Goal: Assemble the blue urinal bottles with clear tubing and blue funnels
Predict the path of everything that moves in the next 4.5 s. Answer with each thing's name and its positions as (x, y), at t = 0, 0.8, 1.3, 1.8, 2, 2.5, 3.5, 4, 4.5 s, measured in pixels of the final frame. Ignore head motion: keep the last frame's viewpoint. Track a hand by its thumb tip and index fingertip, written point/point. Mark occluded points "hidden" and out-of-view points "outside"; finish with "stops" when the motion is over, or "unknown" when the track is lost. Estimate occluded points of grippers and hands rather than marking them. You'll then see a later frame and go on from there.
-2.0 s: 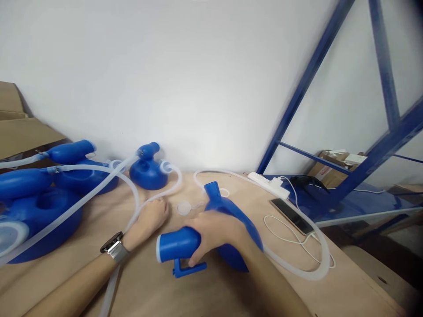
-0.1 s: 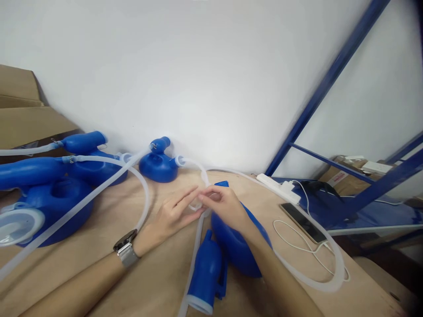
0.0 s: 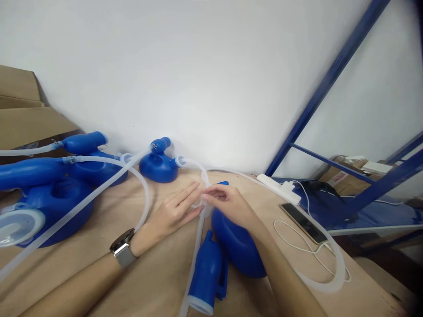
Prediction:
blue urinal bottle: (238, 243) (230, 242) (226, 239) (224, 238) (223, 236) (223, 233) (239, 237) (251, 234) (251, 233)
white plastic ring: (198, 203) (199, 203) (193, 207) (191, 212) (191, 212) (191, 212) (208, 209) (219, 200) (217, 198)
left hand: (199, 206)/(205, 190) (199, 208)/(203, 192) (195, 219)/(202, 200) (188, 222)/(195, 207) (187, 222)/(197, 206) (185, 225)/(191, 210) (203, 188)/(203, 196) (217, 226)/(219, 215) unknown
right hand: (204, 195)/(202, 194) (205, 216)/(196, 211) (202, 220)/(195, 214) (200, 225)/(191, 213) (200, 224)/(192, 214) (200, 223)/(189, 208) (217, 223)/(206, 210) (229, 214)/(218, 202) (229, 212)/(219, 199)

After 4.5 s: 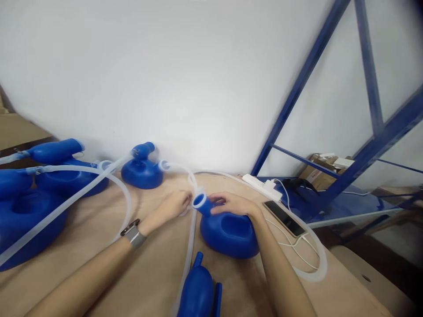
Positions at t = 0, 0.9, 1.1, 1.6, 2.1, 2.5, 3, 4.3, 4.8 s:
clear tube with screw cap: (316, 240) (316, 240) (316, 240) (320, 245) (327, 233) (298, 227) (299, 228) (294, 223) (292, 222)
right hand: (211, 213)/(203, 201) (211, 214)/(203, 203) (211, 214)/(202, 200) (211, 214)/(203, 198) (212, 214)/(203, 201) (211, 214)/(203, 203) (212, 214)/(204, 209) (210, 215)/(212, 216) (210, 214)/(211, 217)

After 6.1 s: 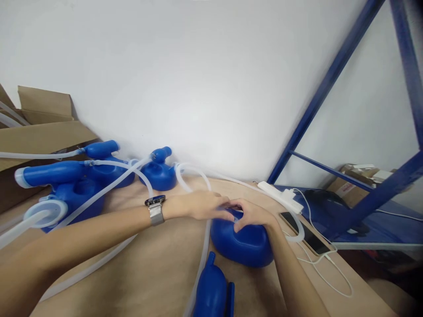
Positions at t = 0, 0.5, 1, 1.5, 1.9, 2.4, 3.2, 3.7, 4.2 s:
blue funnel with handle: (211, 291) (211, 291) (211, 291) (211, 291) (211, 291) (211, 291) (205, 289) (220, 203) (222, 202)
blue urinal bottle: (241, 240) (244, 241) (246, 240) (244, 242) (248, 241) (254, 243) (235, 228) stops
translucent round lid: hidden hidden hidden hidden hidden hidden (184, 203) (188, 199) (194, 195)
left hand: (230, 221)/(231, 206) (227, 217)/(218, 218) (227, 213)/(215, 215) (223, 211)/(214, 213) (204, 206)/(206, 207) unknown
right hand: (231, 232)/(217, 206) (226, 220)/(215, 210) (225, 215)/(217, 213) (224, 216)/(217, 212) (225, 206)/(219, 200) (233, 205)/(226, 198) (215, 316)/(194, 280) (211, 208)/(214, 186) (215, 205)/(216, 190)

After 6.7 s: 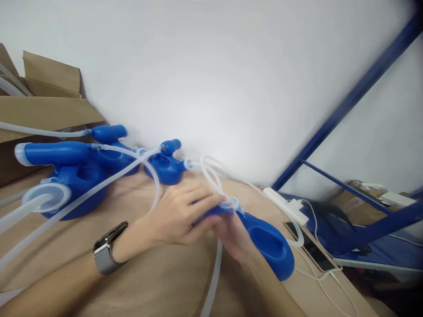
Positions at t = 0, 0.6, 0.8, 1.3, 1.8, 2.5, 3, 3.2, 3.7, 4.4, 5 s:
blue funnel with handle: (210, 214) (210, 218) (211, 221) (210, 223) (211, 223) (212, 228) (215, 232) (215, 234) (220, 227) (175, 217) (185, 160)
clear tube with screw cap: (299, 234) (299, 234) (299, 234) (299, 234) (299, 234) (299, 234) (299, 234) (299, 234) (299, 234) (297, 229) (294, 205)
translucent round lid: hidden hidden hidden (195, 211) (198, 208) (197, 213) (198, 217) (200, 219) (204, 225) (168, 201) (154, 158)
left hand: (215, 216)/(230, 200) (218, 219)/(218, 217) (213, 220)/(225, 222) (219, 211)/(225, 206) (222, 214)/(222, 211) (217, 210)/(228, 207) (217, 211)/(222, 213) (215, 211)/(222, 217) (215, 242)/(227, 205) (169, 220)/(188, 194) (182, 172)/(172, 136)

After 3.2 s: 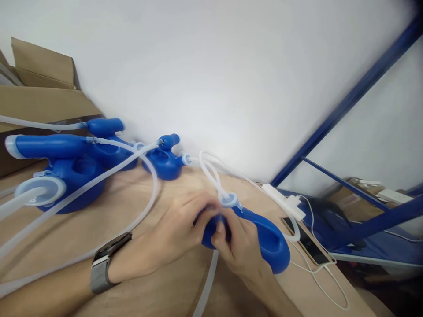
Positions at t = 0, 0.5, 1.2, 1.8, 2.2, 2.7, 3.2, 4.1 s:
blue funnel with handle: (211, 229) (216, 222) (172, 211) (181, 154) (184, 159) (187, 162) (194, 178) (205, 197)
clear tube with screw cap: (296, 230) (296, 230) (294, 225) (292, 202) (275, 198) (275, 196) (325, 235) (341, 228)
translucent round lid: (196, 214) (200, 220) (165, 195) (149, 152) (152, 156) (156, 159) (157, 173) (173, 198)
left hand: (212, 206)/(218, 213) (211, 237)/(224, 201) (166, 215)/(186, 189) (179, 166)/(168, 128) (183, 172)/(173, 131) (187, 175)/(179, 135) (187, 193)/(188, 151) (207, 175)/(205, 181)
right hand: (219, 221)/(209, 215) (232, 199)/(226, 204) (244, 214)/(241, 212) (289, 198)/(278, 198) (280, 200)/(269, 196) (283, 197)/(272, 197) (270, 196)/(253, 194) (254, 219)/(248, 211)

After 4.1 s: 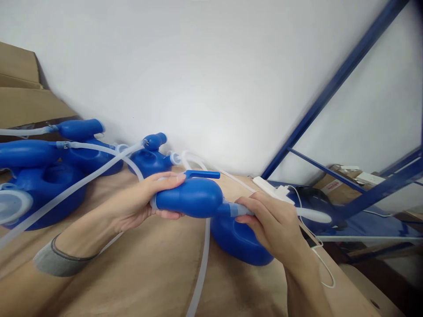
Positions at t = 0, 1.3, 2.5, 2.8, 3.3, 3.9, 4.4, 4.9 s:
blue funnel with handle: (190, 197) (205, 207) (188, 190) (190, 191) (186, 186) (196, 203) (208, 207) (177, 171)
clear tube with screw cap: (321, 217) (323, 209) (336, 240) (321, 224) (348, 218) (401, 239) (388, 229) outside
translucent round lid: (154, 202) hidden (145, 181) (144, 183) (147, 179) (164, 197) (151, 184) (138, 172)
left hand: (190, 175)/(190, 180) (190, 223)/(195, 185) (178, 208)/(172, 170) (178, 210)/(168, 173) (184, 197)/(172, 160) (198, 206)/(184, 182) (189, 221)/(195, 212) (175, 185)/(154, 149)
right hand: (238, 216)/(234, 207) (228, 193)/(234, 218) (232, 201)/(236, 199) (237, 205)/(242, 207) (224, 202)/(224, 188) (232, 207)/(228, 213) (231, 202)/(227, 198) (242, 187)/(220, 182)

